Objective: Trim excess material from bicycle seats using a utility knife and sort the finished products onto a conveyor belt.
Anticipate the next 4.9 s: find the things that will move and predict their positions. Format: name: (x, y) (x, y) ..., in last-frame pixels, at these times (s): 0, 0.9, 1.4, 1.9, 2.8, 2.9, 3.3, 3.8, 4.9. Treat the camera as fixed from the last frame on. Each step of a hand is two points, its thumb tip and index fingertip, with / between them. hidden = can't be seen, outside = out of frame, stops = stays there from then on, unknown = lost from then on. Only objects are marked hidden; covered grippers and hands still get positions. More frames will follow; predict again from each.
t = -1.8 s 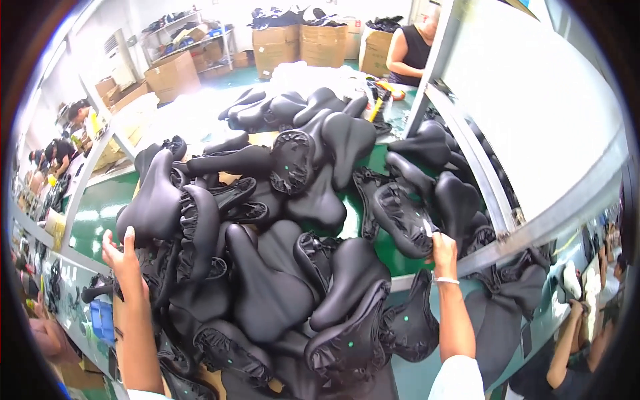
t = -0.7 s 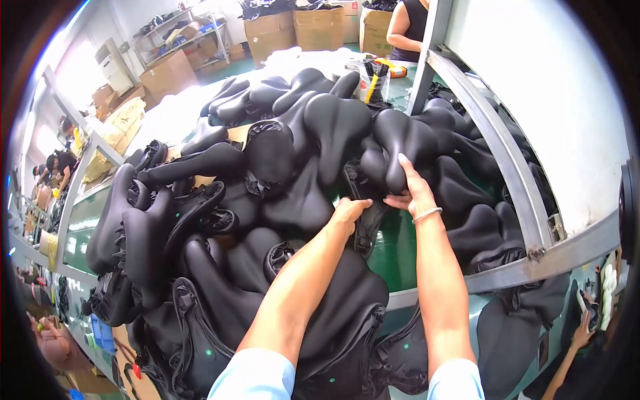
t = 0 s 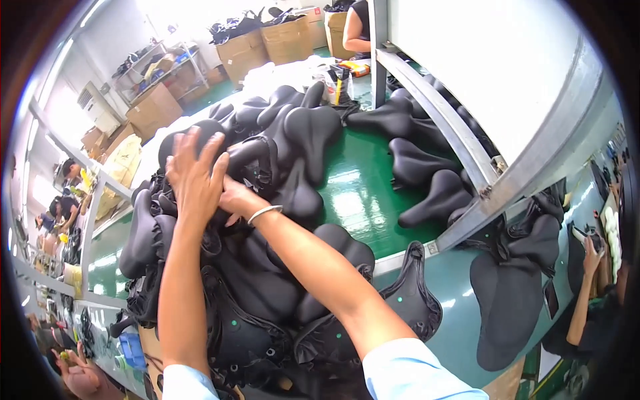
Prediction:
black bicycle seat: (245, 165) (232, 169) (232, 169) (232, 169) (232, 169) (232, 169) hidden hidden hidden
black bicycle seat: (190, 145) (195, 165) (195, 165) (195, 165) (195, 165) (195, 165) hidden hidden hidden
black bicycle seat: (385, 120) (366, 138) (167, 233) (194, 245) stops
black bicycle seat: (440, 198) (414, 190) (409, 307) stops
black bicycle seat: hidden hidden (469, 224) (486, 215) (445, 188) (428, 178) (156, 149) (114, 209) (174, 173)
black bicycle seat: hidden hidden (529, 234) (529, 234) (521, 236) (529, 235) (500, 263) (207, 244) (218, 173)
left hand: (218, 163)/(206, 146) (365, 159)/(345, 148) (125, 238)/(118, 213) (395, 201)/(377, 173) (442, 190)/(434, 182) (418, 181)/(407, 173) (97, 200)/(111, 189) (87, 244)/(101, 236) (387, 236)/(382, 220)
right hand: (206, 197)/(213, 173) (392, 209)/(399, 210) (415, 266)/(416, 249) (481, 180)/(486, 172) (475, 191)/(476, 184) (484, 201)/(485, 194) (510, 292)/(512, 283) (256, 324)/(272, 272) (508, 240)/(511, 224)

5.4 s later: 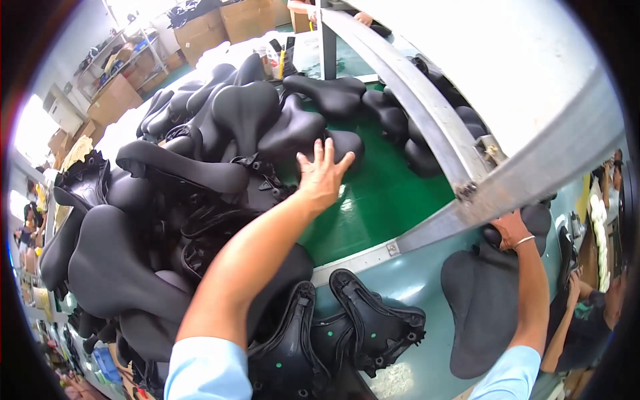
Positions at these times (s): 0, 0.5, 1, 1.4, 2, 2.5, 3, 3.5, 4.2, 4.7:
black bicycle seat: (328, 95) (317, 99) (57, 132) (82, 114) (144, 114) (158, 113) (158, 113) hidden hidden hidden
black bicycle seats: (522, 225) (522, 209) hidden hidden hidden hidden hidden hidden hidden hidden
black bicycle seat: hidden hidden hidden hidden (305, 116) (336, 119) (317, 126) (76, 164) hidden hidden
black bicycle seat: hidden hidden (401, 131) (401, 131) (401, 131) (386, 136) (379, 149) (125, 135) (157, 158) (157, 158)
left hand: (335, 180)/(348, 153) (312, 138)/(303, 111) (37, 162)/(51, 155) (72, 122)/(82, 122) (131, 111)/(130, 112) (352, 129)/(331, 138) (323, 119)/(321, 123) (78, 110)/(71, 104) (282, 147)/(286, 127) (366, 165)/(361, 130)
right hand: (504, 246)/(487, 215) (508, 222)/(511, 200) unknown

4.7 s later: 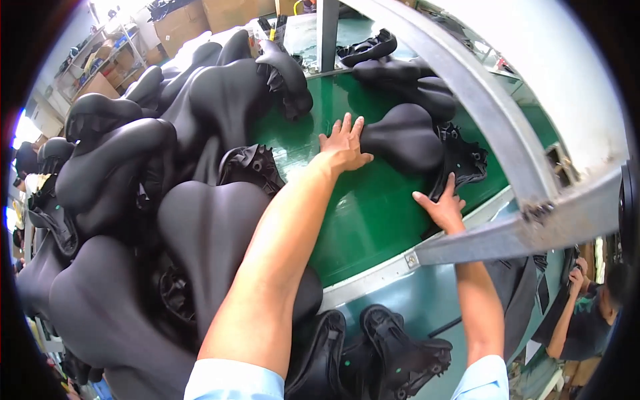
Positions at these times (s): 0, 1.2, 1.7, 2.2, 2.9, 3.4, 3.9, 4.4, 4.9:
black bicycle seat: (458, 165) (53, 209) (81, 202) (81, 202) (81, 202) hidden hidden hidden hidden
black bicycle seat: hidden (416, 99) (416, 99) (389, 107) (86, 184) (86, 184) (86, 184) (86, 184) hidden
black bicycle seat: (287, 82) (287, 82) (287, 82) (295, 63) hidden (45, 289) (45, 289) (45, 289) hidden
black bicycle seat: (388, 76) (388, 76) (388, 76) (388, 76) (388, 76) (388, 76) (314, 101) outside (42, 223)
black scrap strip: (403, 256) (403, 256) (403, 256) (403, 256) (403, 256) (355, 267) (439, 288) (435, 285) (396, 391)
right hand: (427, 196)/(459, 174) (92, 297)/(70, 235) (405, 105)/(444, 119) (385, 103)/(387, 106) (280, 242)/(266, 227) (365, 261)/(365, 251) (429, 321)/(437, 285) (426, 315)/(430, 281) (400, 368)/(401, 348)

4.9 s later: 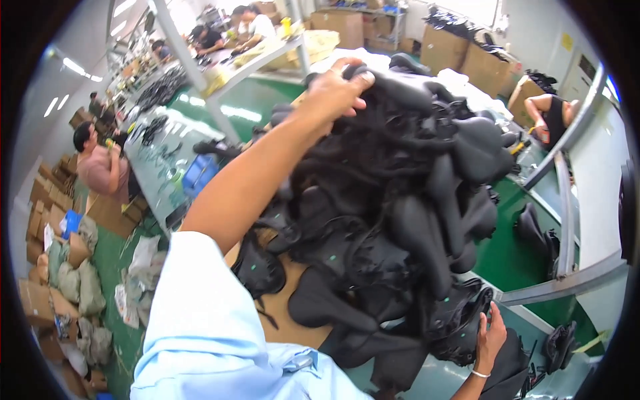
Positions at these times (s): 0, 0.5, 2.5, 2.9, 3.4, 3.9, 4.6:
black bicycle seat: (392, 88) (341, 83) stops
red utility knife: (252, 216) (238, 215) (231, 217) stops
black scrap strip: (490, 312) hidden (249, 296) (248, 292) (257, 290) (262, 309) (240, 282)
left hand: (372, 78)/(360, 70) (230, 209)/(228, 207) (256, 323)/(262, 320) (239, 343)/(245, 342) (238, 346)/(244, 345) (292, 279)/(298, 277) (257, 291)/(264, 287)
right hand: (483, 317)/(492, 306) (267, 306)/(268, 299) (261, 296)/(265, 290) (262, 295)/(265, 290) (266, 297)/(268, 291) (253, 310)/(257, 303) (254, 287)/(254, 280)

